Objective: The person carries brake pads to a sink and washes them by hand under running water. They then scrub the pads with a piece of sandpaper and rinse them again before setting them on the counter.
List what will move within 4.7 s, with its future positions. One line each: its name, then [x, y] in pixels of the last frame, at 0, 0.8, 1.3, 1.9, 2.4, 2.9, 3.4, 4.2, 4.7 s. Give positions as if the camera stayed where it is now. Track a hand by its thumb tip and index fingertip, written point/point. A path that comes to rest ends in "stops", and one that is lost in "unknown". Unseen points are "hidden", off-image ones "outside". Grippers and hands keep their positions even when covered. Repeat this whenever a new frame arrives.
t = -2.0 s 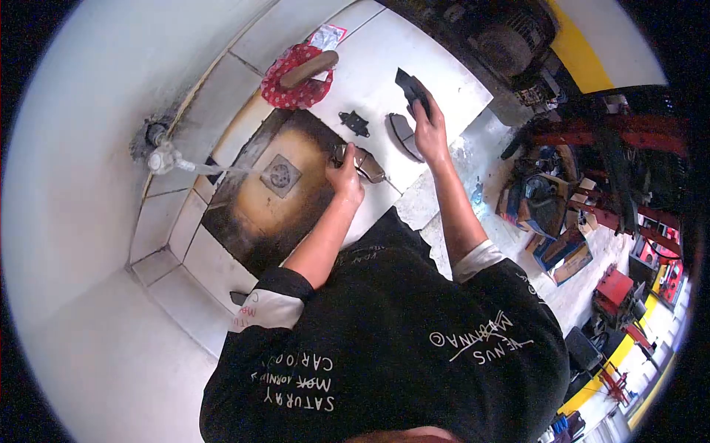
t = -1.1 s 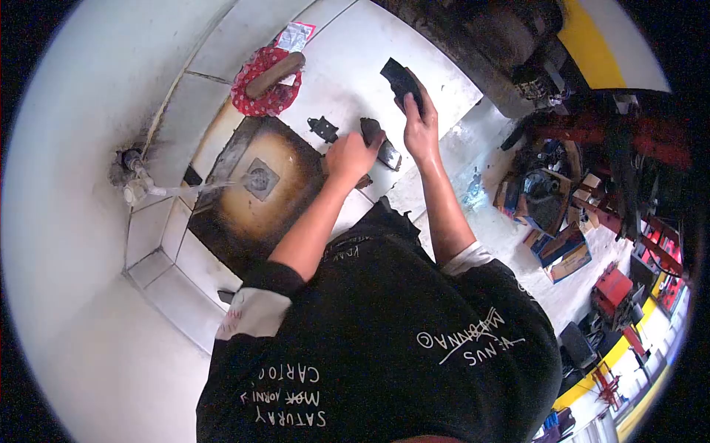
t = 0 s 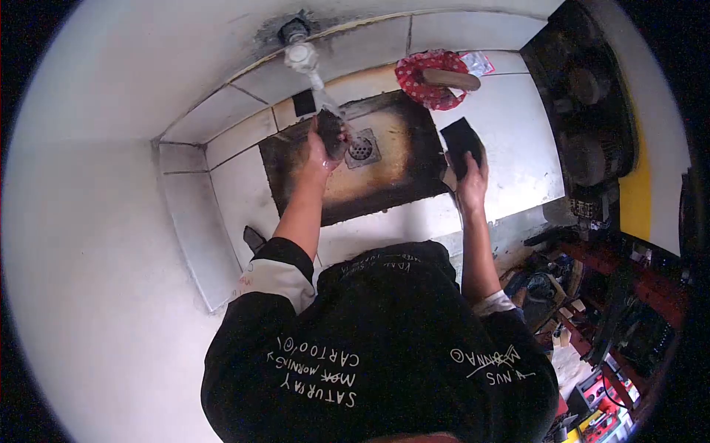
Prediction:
black and yellow sandpaper: [461, 144] [392, 115] [335, 126] [341, 105] [341, 131] [336, 128] [342, 109] [350, 127] [342, 117]
curved brake pad: [331, 133] [347, 130] hidden hidden hidden hidden hidden [352, 107] hidden
left hand: [315, 115]/[340, 118] [334, 110]/[365, 108] [329, 110]/[350, 110] [331, 104]/[355, 106] [330, 102]/[353, 105] [326, 93]/[347, 95] [332, 98]/[361, 102] [344, 101]/[372, 103] [336, 103]/[353, 108]
right hand: [470, 152]/[467, 140] [386, 123]/[397, 107] [326, 139]/[341, 118] [331, 119]/[346, 106] [324, 137]/[348, 106] [319, 140]/[342, 113] [324, 125]/[346, 103] [339, 149]/[360, 118] [343, 111]/[344, 110]

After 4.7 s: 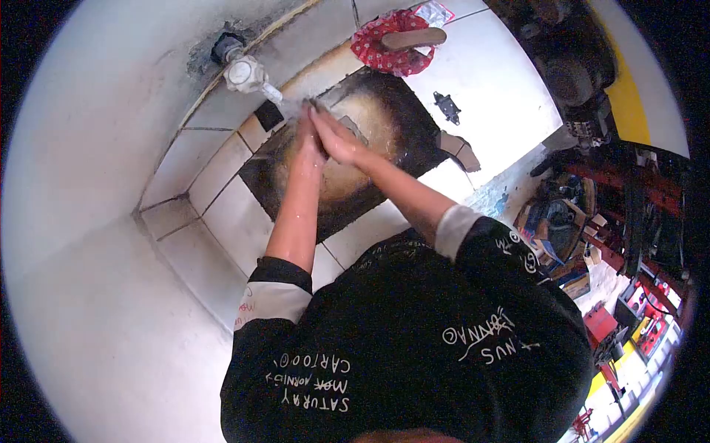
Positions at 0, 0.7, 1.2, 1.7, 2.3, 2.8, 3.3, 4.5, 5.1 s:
black and yellow sandpaper: [314, 120] [301, 109] hidden hidden [359, 126] [319, 124] [323, 112] [318, 118] [352, 120]
curved brake pad: hidden hidden hidden hidden [329, 126] [313, 112] hidden [303, 101] [326, 115]
left hand: [301, 104]/[321, 103] [293, 97]/[302, 101] [284, 91]/[296, 93] [303, 106]/[318, 101] [304, 107]/[328, 93] [301, 104]/[320, 91] [299, 108]/[321, 96] [280, 91]/[298, 76] [296, 98]/[317, 80]
right hand: [312, 113]/[312, 110] [303, 108]/[303, 106] [300, 116]/[299, 107] [307, 132]/[322, 112] [364, 143]/[361, 120] [312, 149]/[328, 109] [304, 129]/[326, 100] [330, 148]/[320, 119] [364, 110]/[346, 110]

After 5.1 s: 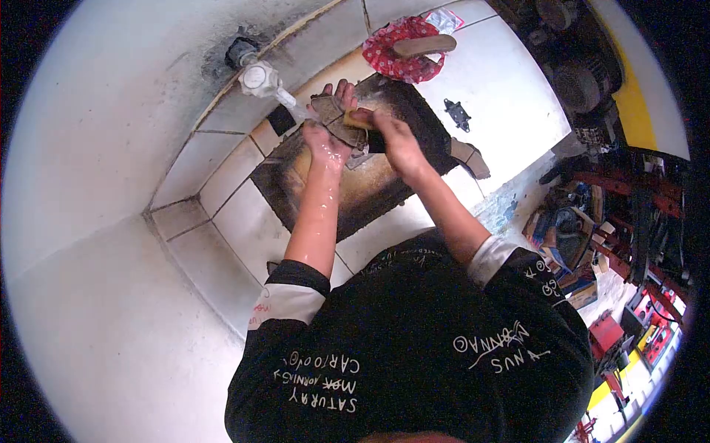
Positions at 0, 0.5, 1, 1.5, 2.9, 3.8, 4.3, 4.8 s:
black and yellow sandpaper: [364, 126] [356, 133] [341, 128] [334, 130] [338, 116] [330, 125] [396, 59] [567, 126]
curved brake pad: [338, 121] [321, 121] [302, 114] [298, 115] [349, 150] [346, 155] [429, 146] [494, 139]
left hand: [309, 103]/[330, 86] [298, 112]/[313, 97] [277, 105]/[290, 88] [268, 111]/[287, 89] [315, 116]/[337, 104] [316, 124]/[335, 114] [424, 115]/[433, 118] [495, 113]/[493, 120]
right hand: [376, 116]/[358, 116] [345, 134]/[354, 133] [334, 119]/[337, 117] [328, 122]/[334, 118] [333, 112]/[349, 103] [332, 113]/[339, 108] [410, 56]/[409, 51] [583, 113]/[554, 108]

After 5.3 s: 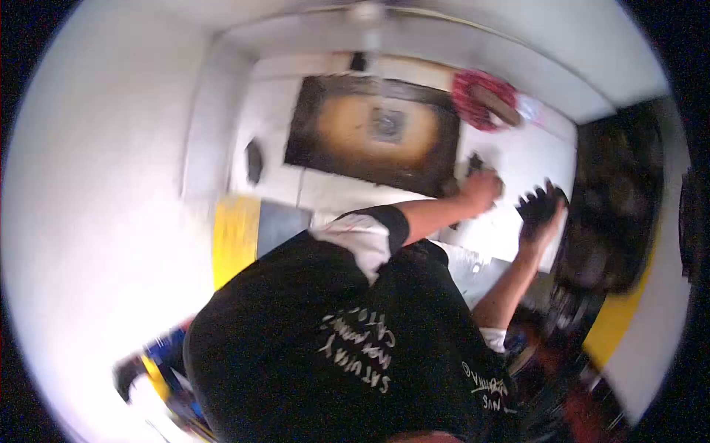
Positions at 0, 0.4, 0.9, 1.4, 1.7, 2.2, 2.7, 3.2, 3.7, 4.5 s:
black and yellow sandpaper: [537, 208] [459, 144] [380, 101] [394, 117] [405, 131] [419, 125] [435, 114] [401, 144] [377, 141] [401, 135]
curved brake pad: [254, 162] [254, 162] [252, 155] [270, 115] [361, 86] [384, 93] [381, 96] [389, 111] [385, 111] [377, 105]
left hand: [489, 198]/[490, 190] [288, 127]/[271, 124] [259, 158]/[246, 156] [273, 112]/[277, 110] [354, 73]/[369, 78] [377, 79]/[393, 82] [378, 78]/[402, 84] [393, 92]/[410, 104] [389, 93]/[404, 100] [376, 84]/[399, 95]
right hand: [563, 199]/[547, 181] [465, 126]/[454, 119] [388, 83]/[377, 86] [414, 108]/[398, 107] [426, 124]/[406, 117] [433, 129]/[420, 123] [440, 116]/[440, 115] [405, 145]/[407, 136] [377, 136]/[379, 126] [395, 131]/[398, 126]

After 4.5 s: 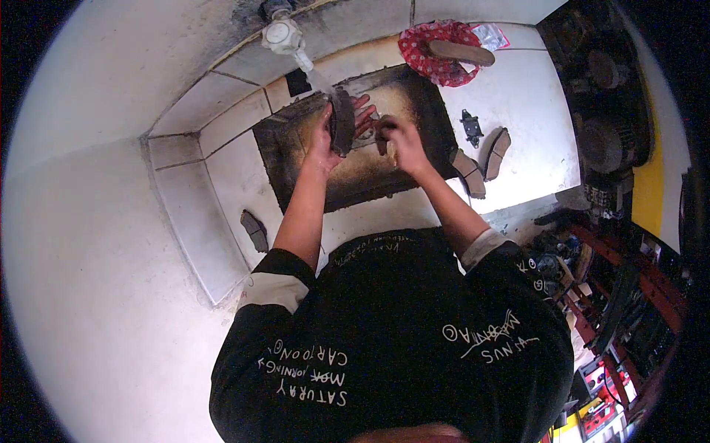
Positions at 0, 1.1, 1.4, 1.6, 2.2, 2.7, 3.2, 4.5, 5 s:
black and yellow sandpaper: [384, 140] [326, 105] [330, 105] hidden hidden hidden [350, 113] [356, 124] [358, 118]
curved brake pad: [342, 121] hidden hidden hidden hidden [355, 101] [339, 92] [343, 93] [346, 91]
left hand: [329, 102]/[358, 99] [320, 97]/[342, 90] [315, 80]/[337, 79] [326, 92]/[346, 96] [329, 84]/[350, 87] [336, 78]/[362, 73] [326, 85]/[340, 78] [326, 82]/[348, 77] [331, 83]/[355, 77]
right hand: [377, 139]/[375, 131] [323, 132]/[335, 107] [326, 118]/[338, 97] [343, 92]/[341, 89] [337, 95]/[339, 88] [380, 134]/[391, 109] [330, 129]/[355, 90] [340, 141]/[364, 99] [341, 155]/[368, 112]

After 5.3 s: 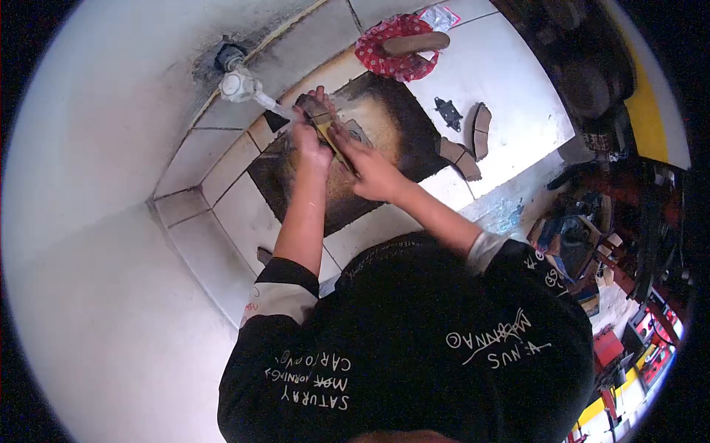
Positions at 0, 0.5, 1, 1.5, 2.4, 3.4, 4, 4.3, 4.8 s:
black and yellow sandpaper: [335, 144] [325, 129] [297, 110] [305, 119] [319, 133] [336, 130] [326, 140] [323, 141] [351, 136]
curved brake pad: [316, 114] [316, 114] [303, 114] [291, 114] hidden [316, 139] [340, 167] [330, 155] [314, 137]
left hand: [298, 106]/[314, 92] [303, 115]/[324, 99] [285, 116]/[310, 102] [275, 109]/[295, 100] [295, 119]/[326, 103] [298, 123]/[322, 107] [299, 121]/[318, 108] [298, 118]/[316, 103] [283, 121]/[305, 104]
right hand: [342, 164]/[334, 137] [322, 173]/[328, 132] [284, 129]/[304, 97] [290, 136]/[298, 110] [321, 143]/[342, 112] [329, 98]/[349, 94] [304, 114]/[319, 115] [310, 111]/[328, 113] [347, 98]/[347, 117]

